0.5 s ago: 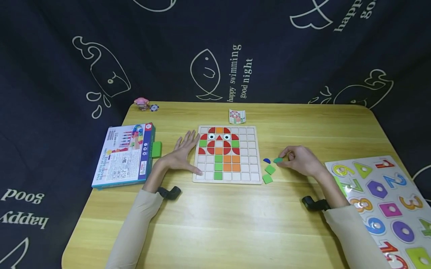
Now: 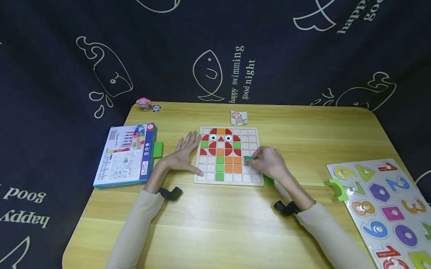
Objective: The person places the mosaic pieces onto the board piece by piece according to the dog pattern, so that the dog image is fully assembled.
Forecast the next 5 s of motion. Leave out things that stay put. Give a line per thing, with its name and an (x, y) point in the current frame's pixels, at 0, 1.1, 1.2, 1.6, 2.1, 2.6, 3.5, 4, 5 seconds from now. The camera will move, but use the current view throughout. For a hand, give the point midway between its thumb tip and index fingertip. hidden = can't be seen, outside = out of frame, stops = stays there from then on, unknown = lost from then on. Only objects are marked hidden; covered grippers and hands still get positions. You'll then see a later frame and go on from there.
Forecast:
blue semicircle mosaic piece: (269, 162) (269, 162) (269, 162) (269, 162) (270, 161) (271, 158) (275, 157) (272, 155) (254, 161)
right hand: (254, 161) (250, 162) (251, 161) (273, 158) (275, 163) (276, 159) (277, 153) (275, 157) (258, 163)

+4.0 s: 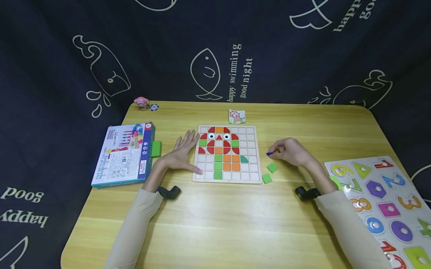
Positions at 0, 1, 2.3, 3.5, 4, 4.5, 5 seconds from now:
blue semicircle mosaic piece: (269, 153) (252, 159) stops
green square mosaic piece: (272, 167) (272, 167) (272, 167) (259, 168) (245, 168) stops
right hand: (273, 155) (256, 161) (258, 160) (262, 169) (249, 170) stops

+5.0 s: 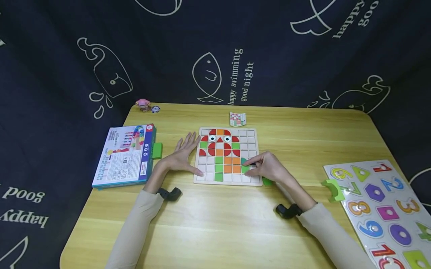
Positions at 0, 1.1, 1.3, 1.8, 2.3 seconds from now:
green square mosaic piece: (267, 182) (268, 180) (268, 176) (247, 176) (246, 177)
right hand: (248, 171) (273, 182) (271, 178) (251, 178) (250, 180)

